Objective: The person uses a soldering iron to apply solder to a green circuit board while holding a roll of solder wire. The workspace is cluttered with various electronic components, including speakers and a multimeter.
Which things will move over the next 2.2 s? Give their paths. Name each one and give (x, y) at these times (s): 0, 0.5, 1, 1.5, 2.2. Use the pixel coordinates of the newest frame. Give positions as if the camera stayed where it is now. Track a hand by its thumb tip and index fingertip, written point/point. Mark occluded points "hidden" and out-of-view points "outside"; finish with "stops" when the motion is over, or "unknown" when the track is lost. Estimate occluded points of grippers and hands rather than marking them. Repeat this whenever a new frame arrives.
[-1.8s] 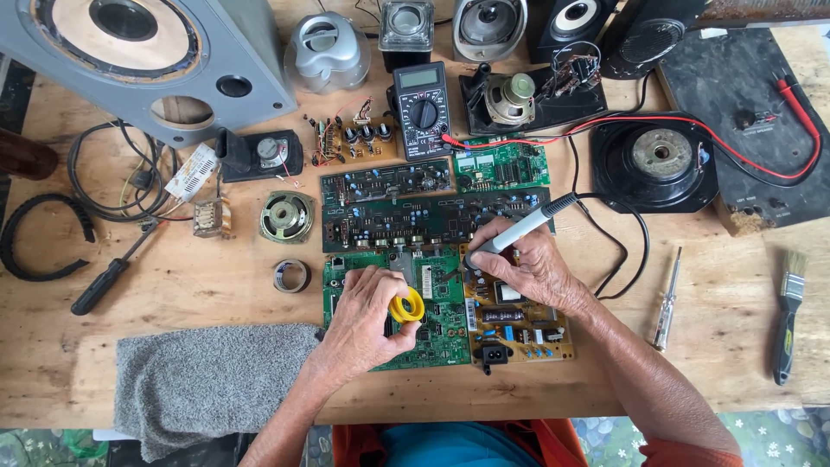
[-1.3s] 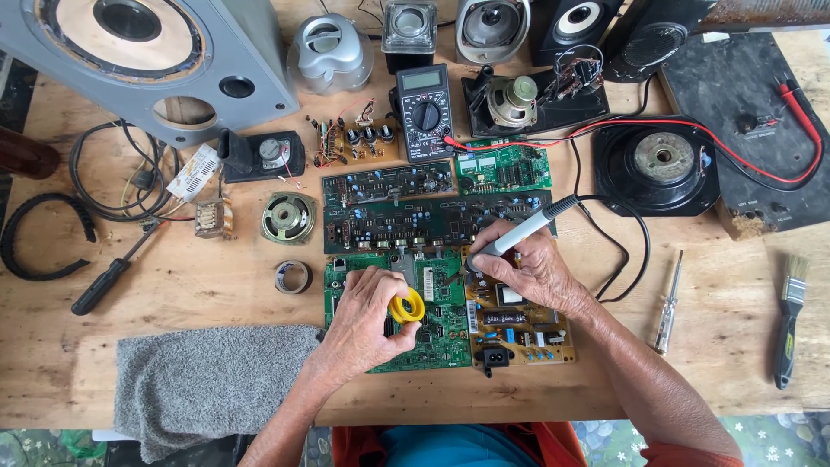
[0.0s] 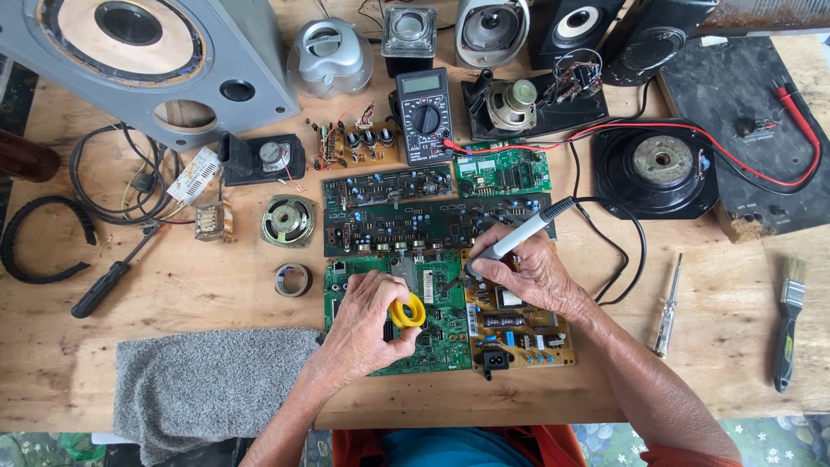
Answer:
white and gray soldering iron: (516, 237) (515, 239) (515, 238) (532, 229) (523, 233)
right hand: (469, 260)/(465, 253) (470, 264)/(465, 256) (473, 262)/(469, 261) (488, 248)/(481, 240) (477, 254)/(472, 248)

